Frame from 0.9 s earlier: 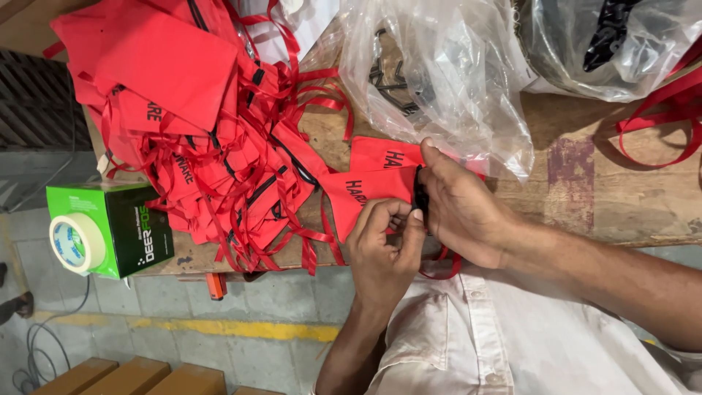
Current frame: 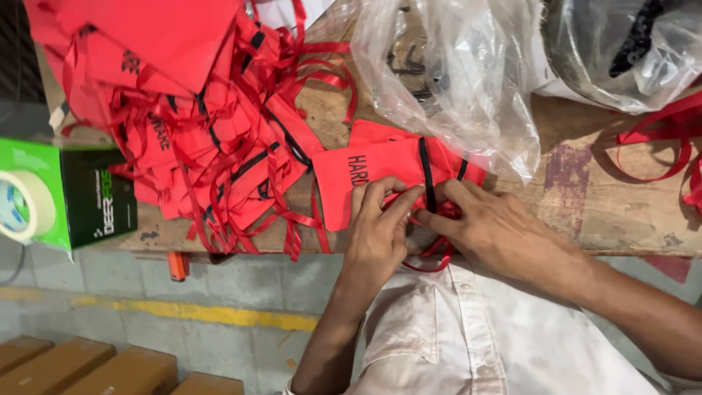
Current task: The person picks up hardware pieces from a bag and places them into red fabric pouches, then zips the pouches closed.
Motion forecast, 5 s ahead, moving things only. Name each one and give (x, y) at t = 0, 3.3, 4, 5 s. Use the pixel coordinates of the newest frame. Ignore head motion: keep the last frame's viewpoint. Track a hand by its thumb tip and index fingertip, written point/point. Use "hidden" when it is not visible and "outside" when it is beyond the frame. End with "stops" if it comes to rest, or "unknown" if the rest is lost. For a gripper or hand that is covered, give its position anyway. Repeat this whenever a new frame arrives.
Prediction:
red HARDWARE zip pouch: (389, 134) (389, 134) (400, 189) (397, 185)
left hand: (401, 219)/(419, 185) (388, 239)/(386, 234) (434, 217)/(425, 203) (447, 221)/(441, 195)

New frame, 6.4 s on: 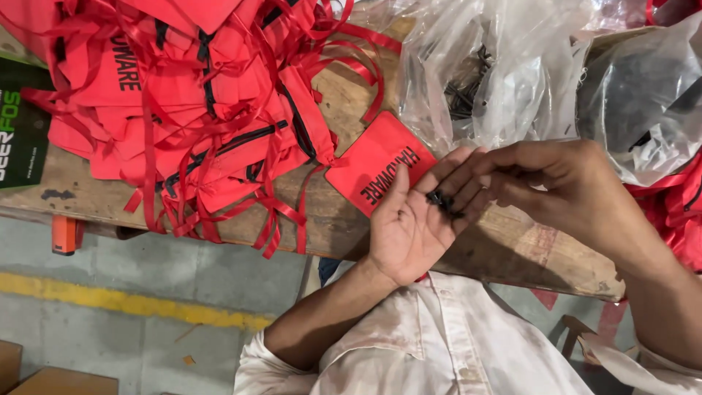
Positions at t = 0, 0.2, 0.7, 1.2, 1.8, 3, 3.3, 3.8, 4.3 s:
left hand: (399, 162)/(466, 151) (393, 160)/(469, 144) (387, 160)/(472, 142) (383, 160)/(467, 142) (393, 163)/(473, 150) (391, 162)/(469, 146) (392, 162)/(472, 145) (390, 160)/(470, 141) (373, 174)/(444, 140)
right hand: (495, 188)/(480, 170) (492, 202)/(481, 183) (463, 224)/(463, 192) (495, 202)/(493, 183) (478, 211)/(451, 192) (488, 218)/(464, 197) (487, 219)/(463, 195) (489, 229)/(468, 212) (544, 204)/(498, 180)

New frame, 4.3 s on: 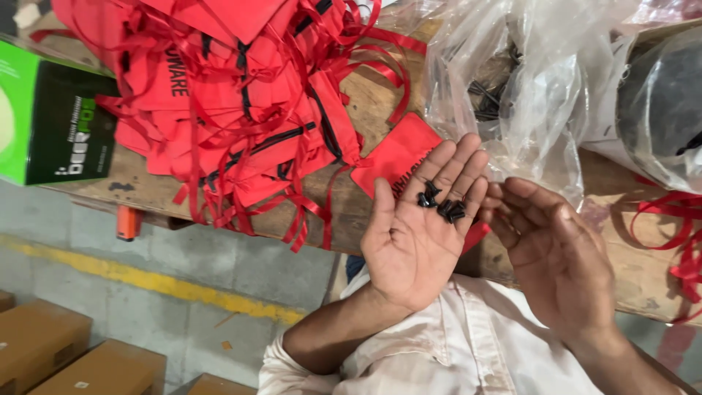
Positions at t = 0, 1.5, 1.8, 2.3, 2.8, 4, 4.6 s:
red HARDWARE zip pouch: (397, 157) (417, 149) (416, 147) (421, 155) (441, 168) (448, 167) (442, 169)
bunch of small black screws: (441, 203) (492, 212) (493, 214) (501, 221) (485, 213) hidden hidden
left hand: (380, 176)/(453, 144) (449, 214)/(440, 198) (446, 207)/(437, 197) (442, 201)/(436, 192) (471, 220)/(465, 212) (448, 228)/(466, 212) (445, 231)/(465, 212)
right hand: (559, 211)/(512, 184) (601, 185)/(479, 176) (602, 188)/(481, 179) (598, 192)/(485, 187) (549, 178)/(506, 187) (490, 245)/(480, 218) (463, 261)/(471, 236)

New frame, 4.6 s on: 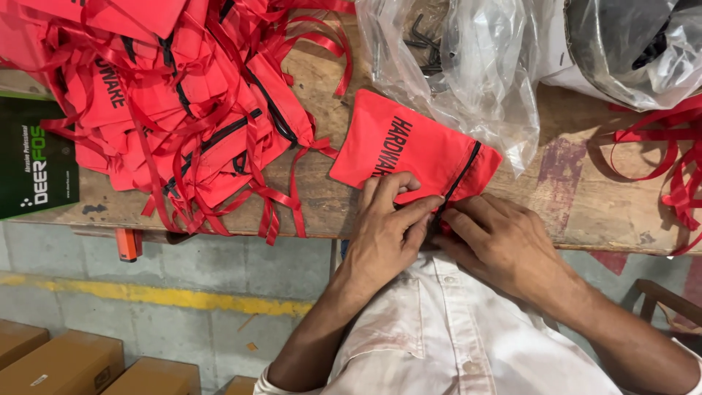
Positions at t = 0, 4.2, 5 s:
red HARDWARE zip pouch: (411, 156) hidden outside
right hand: (445, 246)/(449, 219) outside outside

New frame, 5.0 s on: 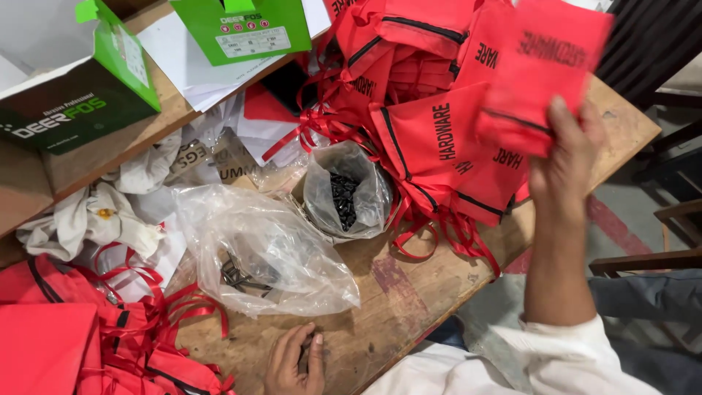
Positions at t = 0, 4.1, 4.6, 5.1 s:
red HARDWARE zip pouch: hidden outside outside (244, 377)
left hand: (318, 336)/(310, 324) outside outside (334, 355)/(300, 337)

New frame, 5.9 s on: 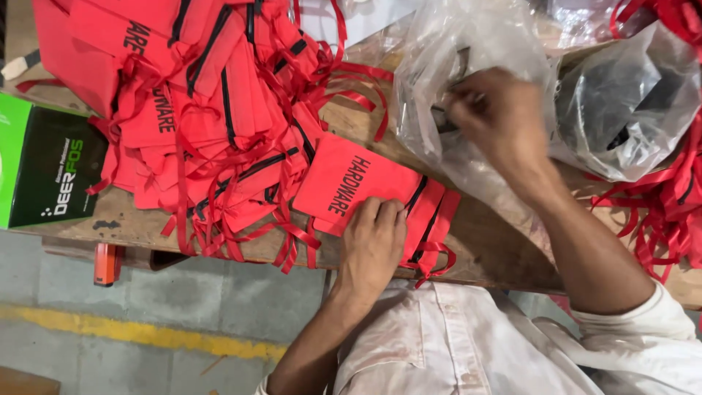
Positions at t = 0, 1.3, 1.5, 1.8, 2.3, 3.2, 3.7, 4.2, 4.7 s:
red HARDWARE zip pouch: (367, 194) (403, 215) (391, 211) (369, 213) (355, 191) (378, 184) (380, 181) (381, 181) (385, 197)
red HARDWARE zip pouch: (437, 225) (437, 225) (437, 225) (437, 225) (437, 225) (489, 202) (492, 196) (482, 195) (498, 203)
left hand: (402, 215)/(398, 208) (408, 224)/(402, 188) (401, 226)/(401, 195) (386, 231)/(388, 208) (384, 223)/(394, 207) (417, 214)/(418, 201) (418, 213)/(418, 198) (421, 210)/(420, 197) (445, 222)/(441, 205)
right hand: (457, 104)/(459, 96) (464, 218)/(465, 188) (502, 180)/(496, 162) (451, 120)/(450, 105) (534, 141)/(539, 139) (454, 240)/(456, 222) (461, 230)/(455, 200) (432, 270)/(429, 210) (663, 133)/(661, 102)

